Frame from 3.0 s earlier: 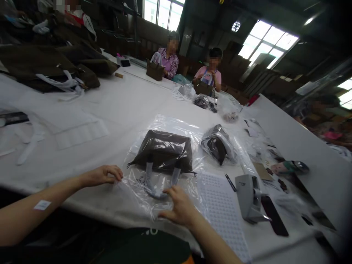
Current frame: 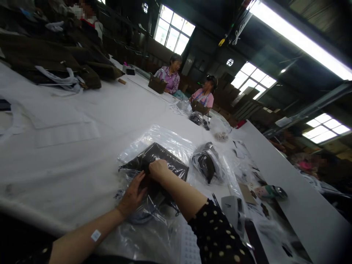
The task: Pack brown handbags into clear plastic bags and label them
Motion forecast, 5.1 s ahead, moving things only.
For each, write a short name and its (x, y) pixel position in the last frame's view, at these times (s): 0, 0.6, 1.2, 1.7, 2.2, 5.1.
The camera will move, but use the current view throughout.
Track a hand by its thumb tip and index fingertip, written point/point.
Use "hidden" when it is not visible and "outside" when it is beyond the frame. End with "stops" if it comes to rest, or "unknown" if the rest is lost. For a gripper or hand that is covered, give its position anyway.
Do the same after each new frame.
brown handbag in clear plastic bag: (154, 176) (160, 174) (157, 186) (144, 189) (145, 182) (148, 188)
left hand: (145, 187)/(145, 175) (152, 181)/(154, 173) (118, 214)/(117, 224) (105, 219)/(108, 218) (132, 203)/(141, 192) (129, 198)/(138, 187)
right hand: (148, 176)/(151, 170) (176, 243)/(165, 240) (164, 216)/(155, 225) (149, 201)/(149, 206) (152, 193)/(153, 192) (163, 168)/(167, 158)

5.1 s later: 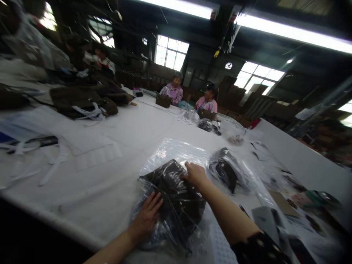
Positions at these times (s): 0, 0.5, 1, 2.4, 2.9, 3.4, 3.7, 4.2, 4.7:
brown handbag in clear plastic bag: (172, 202) (174, 195) (191, 185) (181, 185) (165, 215) (165, 219) (162, 215) (162, 216) (166, 215)
left hand: (155, 213)/(162, 201) (136, 207)/(135, 212) (166, 193)/(168, 200) (176, 159)/(168, 163) (154, 186)/(148, 192) (159, 198)/(160, 189) (196, 228)/(202, 225) (199, 220)/(203, 219) (207, 214)/(205, 217)

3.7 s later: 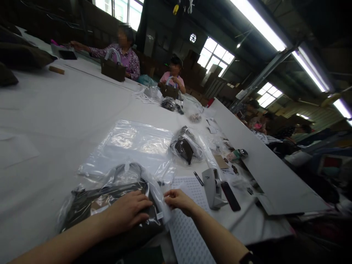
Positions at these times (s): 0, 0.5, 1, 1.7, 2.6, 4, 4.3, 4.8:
brown handbag in clear plastic bag: (113, 214) (113, 214) (115, 214) (114, 212) (115, 212) (119, 216) (122, 220) (118, 220)
left hand: (147, 217)/(154, 210) (153, 205)/(157, 203) (159, 199)/(157, 201) (159, 196)/(161, 197) (166, 203)/(158, 205) (141, 219)/(155, 192) (115, 203)/(127, 183) unknown
right hand: (164, 201)/(164, 200) (162, 207)/(163, 203) (163, 207)/(163, 201) (168, 193)/(165, 200) (168, 211)/(168, 202) (178, 211)/(176, 201) (178, 215)/(180, 202) (186, 199)/(184, 192)

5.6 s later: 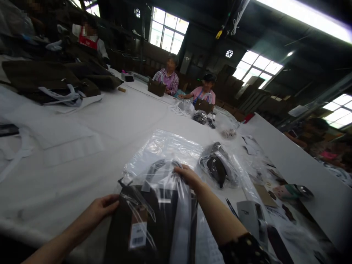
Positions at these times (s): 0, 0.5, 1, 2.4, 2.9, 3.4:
brown handbag in clear plastic bag: (151, 220) (158, 198) (161, 191) (165, 181) (166, 182) (169, 179)
left hand: (122, 200)/(126, 199) (122, 184)/(127, 164) (126, 169)/(129, 163) (121, 178)/(124, 173) (123, 180)/(126, 176) (98, 195)/(102, 188)
right hand: (174, 167)/(174, 171) (184, 193)/(187, 185) (188, 168)/(190, 170) (186, 166)/(190, 161) unknown

